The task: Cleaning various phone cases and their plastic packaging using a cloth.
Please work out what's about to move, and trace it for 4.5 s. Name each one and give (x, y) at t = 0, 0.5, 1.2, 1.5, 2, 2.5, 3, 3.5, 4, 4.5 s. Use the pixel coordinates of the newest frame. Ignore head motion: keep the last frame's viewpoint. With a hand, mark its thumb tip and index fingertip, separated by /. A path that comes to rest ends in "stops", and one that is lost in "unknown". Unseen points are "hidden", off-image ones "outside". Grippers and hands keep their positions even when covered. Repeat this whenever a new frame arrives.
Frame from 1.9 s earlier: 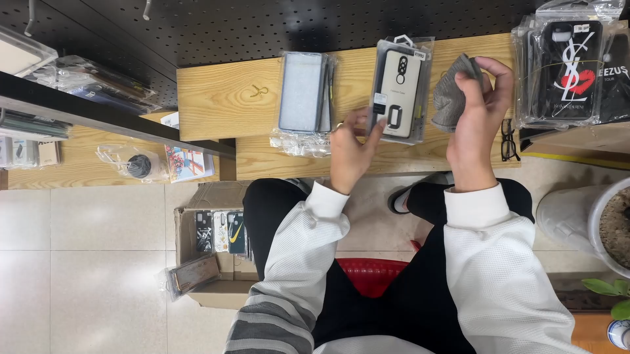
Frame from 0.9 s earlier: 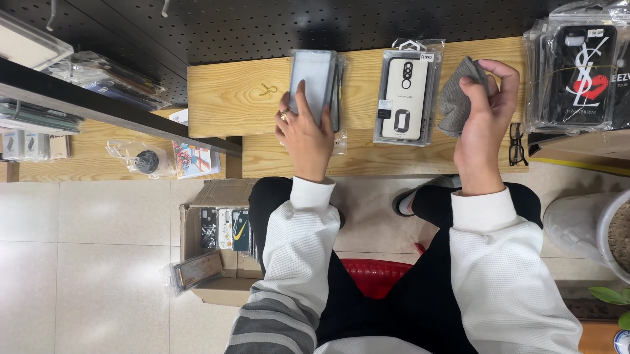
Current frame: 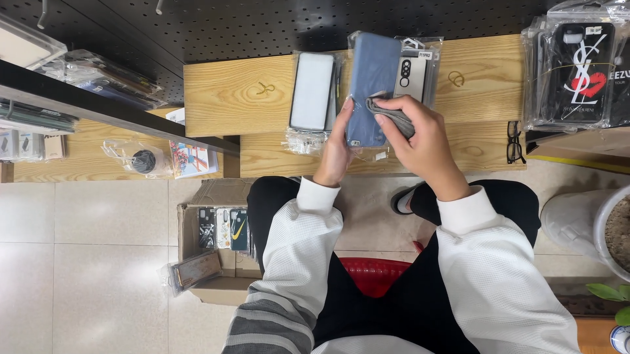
grey cleaning cloth: (394, 116) (410, 117) (398, 127) (425, 107) (381, 138) (398, 125) (432, 102) (432, 102) (443, 97) (421, 123)
blue phone case in plastic bag: (372, 90) (387, 97) (391, 107) (398, 119) (369, 94) (376, 94) (386, 104) (380, 100) (387, 110) (371, 88)
left hand: (345, 110)/(350, 99) (362, 109)/(371, 96) (345, 106)/(362, 104) (368, 105)/(409, 104) (320, 97)/(361, 85) (325, 99)/(365, 86) (336, 95)/(386, 91) (338, 95)/(377, 90) (338, 97)/(391, 101) (376, 125)/(387, 124)
right hand: (378, 116)/(374, 107) (384, 108)/(387, 103) (373, 125)/(369, 120) (403, 94)/(408, 90) (362, 137)/(357, 131) (374, 126)/(373, 119) (411, 93)/(414, 86) (409, 93)/(412, 86) (418, 84)/(423, 80) (412, 85)/(410, 97)

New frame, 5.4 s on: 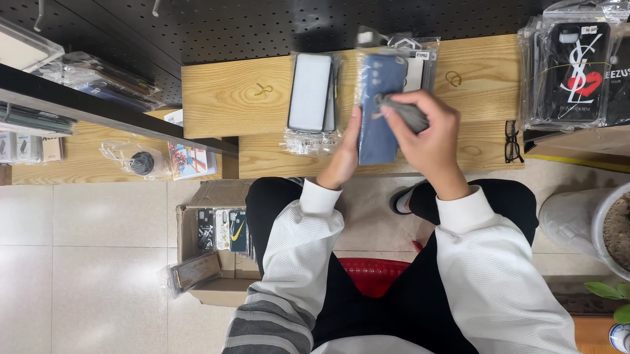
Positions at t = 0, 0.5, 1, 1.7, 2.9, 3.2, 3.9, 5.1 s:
grey cleaning cloth: (408, 114) (399, 123) (391, 132) (398, 124) (421, 107) (402, 123) (429, 100) (447, 96)
blue phone case in plastic bag: (380, 106) (384, 107) (370, 103) (370, 104) (374, 106) (350, 96) (390, 116) (399, 120)
left hand: (355, 111)/(361, 104) (361, 111)/(370, 109) (339, 95)/(358, 87) (360, 107)/(355, 105) (359, 110)/(360, 105) (340, 100)/(345, 95) (383, 116)/(379, 114) (392, 120)/(408, 115)
right hand: (382, 108)/(388, 100) (372, 119)/(378, 113) (366, 139)/(364, 129) (372, 123)/(374, 114) (399, 100)/(405, 91) (378, 126)/(380, 115) (401, 93)/(409, 88) (428, 79)/(434, 75)

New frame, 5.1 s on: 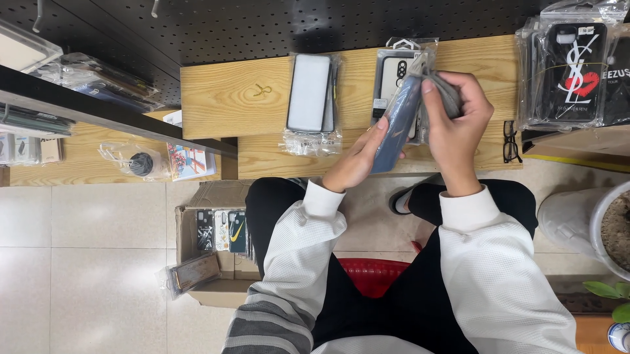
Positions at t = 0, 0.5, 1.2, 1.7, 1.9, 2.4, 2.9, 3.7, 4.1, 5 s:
grey cleaning cloth: (446, 96) (453, 93) (403, 122) (405, 121) (387, 129) (374, 141) (382, 136) (406, 115) (416, 111) (448, 93)
blue phone case in plastic bag: (399, 121) (400, 124) (380, 105) (377, 105) (372, 100) (359, 90) (334, 90) (376, 104) (386, 96) (399, 109)
left hand: (392, 120)/(408, 115) (392, 121)/(403, 122) (349, 100)/(399, 118) (350, 105)/(386, 95) (343, 105)/(379, 99) (320, 98)/(364, 85) (323, 96)/(342, 91) (359, 119)/(367, 95) (384, 125)/(385, 97) (399, 128)/(403, 101)
right hand: (427, 80)/(433, 76) (433, 79)/(437, 75) (377, 115)/(383, 105) (380, 109)/(383, 105) (363, 123)/(363, 117) (352, 143)/(349, 133) (358, 138)/(355, 129) (377, 110)/(380, 103) (388, 102)/(396, 95) (431, 81)/(436, 76)

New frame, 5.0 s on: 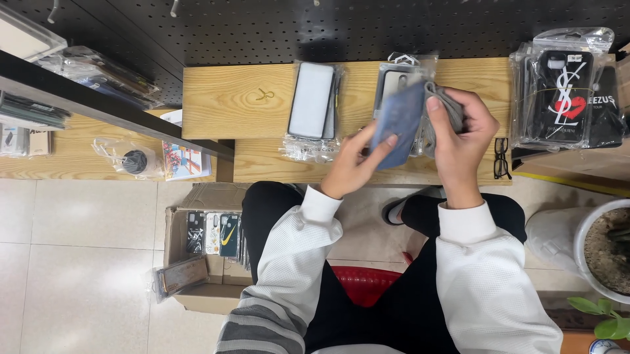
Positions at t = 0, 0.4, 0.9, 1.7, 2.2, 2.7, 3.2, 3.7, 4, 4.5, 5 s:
grey cleaning cloth: (446, 109) (418, 125) (399, 140) (395, 144) (432, 114) (399, 134) (388, 145) (390, 146) (429, 120) (424, 125) (414, 127)
blue phone case in plastic bag: (400, 122) (370, 118) (350, 108) (341, 106) (381, 125) (367, 114) (364, 114) (364, 115) (384, 127) (379, 130) (376, 125)
left hand: (398, 140)/(404, 114) (362, 112)/(367, 94) (339, 104)/(343, 92) (330, 105)/(337, 98) (371, 117)/(377, 103) (341, 114)/(347, 108) (337, 111)/(353, 110) (337, 113)/(352, 114) (373, 120)/(380, 114) (379, 123)/(390, 108) (365, 118)/(379, 96)
right hand: (431, 97)/(435, 92) (389, 119)/(398, 111) (371, 145)/(375, 136) (370, 148)/(370, 137) (410, 103)/(418, 98) (379, 129)/(372, 122) (365, 140)/(359, 136) (364, 145)/(359, 140) (407, 109)/(409, 103) (398, 109)/(400, 105) (388, 117)/(390, 110)

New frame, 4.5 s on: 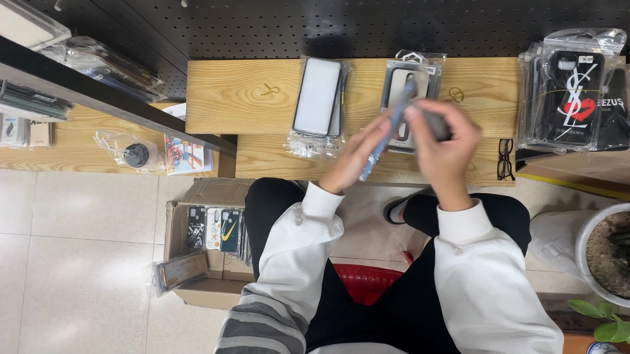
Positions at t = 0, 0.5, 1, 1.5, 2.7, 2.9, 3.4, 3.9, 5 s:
grey cleaning cloth: (435, 124) (425, 126) (401, 140) (429, 125) (446, 119) (410, 137) (406, 138) (411, 136) (441, 117)
blue phone case in plastic bag: (389, 128) (385, 123) (352, 98) (358, 93) (399, 128) (385, 115) (382, 113) (386, 116) (398, 129)
left hand: (389, 121)/(400, 106) (375, 116)/(390, 93) (351, 103)/(327, 75) (360, 99)/(347, 75) (378, 122)/(410, 103) (354, 107)/(389, 91) (350, 111)/(388, 87) (349, 106)/(389, 92) (387, 122)/(400, 111)
right hand: (409, 106)/(411, 103) (398, 114)/(400, 107) (377, 141)/(374, 133) (404, 111)/(407, 107) (426, 101)/(430, 97) (379, 131)/(381, 124) (375, 134)/(375, 129) (382, 129)/(382, 122) (418, 101)/(421, 98)

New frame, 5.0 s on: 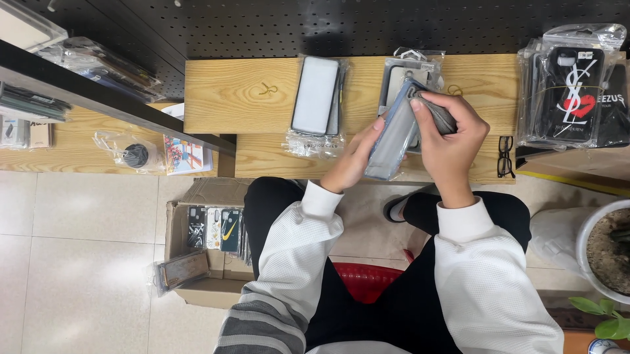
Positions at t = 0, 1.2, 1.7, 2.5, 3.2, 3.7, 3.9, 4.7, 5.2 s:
grey cleaning cloth: (438, 115) (429, 119) (402, 135) (410, 126) (427, 121) (447, 110) (408, 136) (445, 112) (421, 123)
blue phone case in plastic bag: (396, 128) (388, 120) (362, 106) (348, 98) (377, 116) (389, 125) (362, 110) (400, 124) (394, 133)
left hand: (384, 121)/(397, 109) (385, 122)/(384, 98) (353, 104)/(347, 87) (334, 99)/(325, 96) (374, 108)/(366, 95) (388, 120)/(377, 102) (363, 104)/(353, 93) (402, 133)/(399, 110) (398, 139)/(396, 116)
right hand: (415, 99)/(418, 96) (403, 107)/(406, 101) (380, 139)/(377, 131) (386, 122)/(387, 115) (405, 110)/(410, 103) (426, 96)/(432, 91) (378, 137)/(382, 126) (425, 97)/(432, 92) (396, 116)/(402, 108)

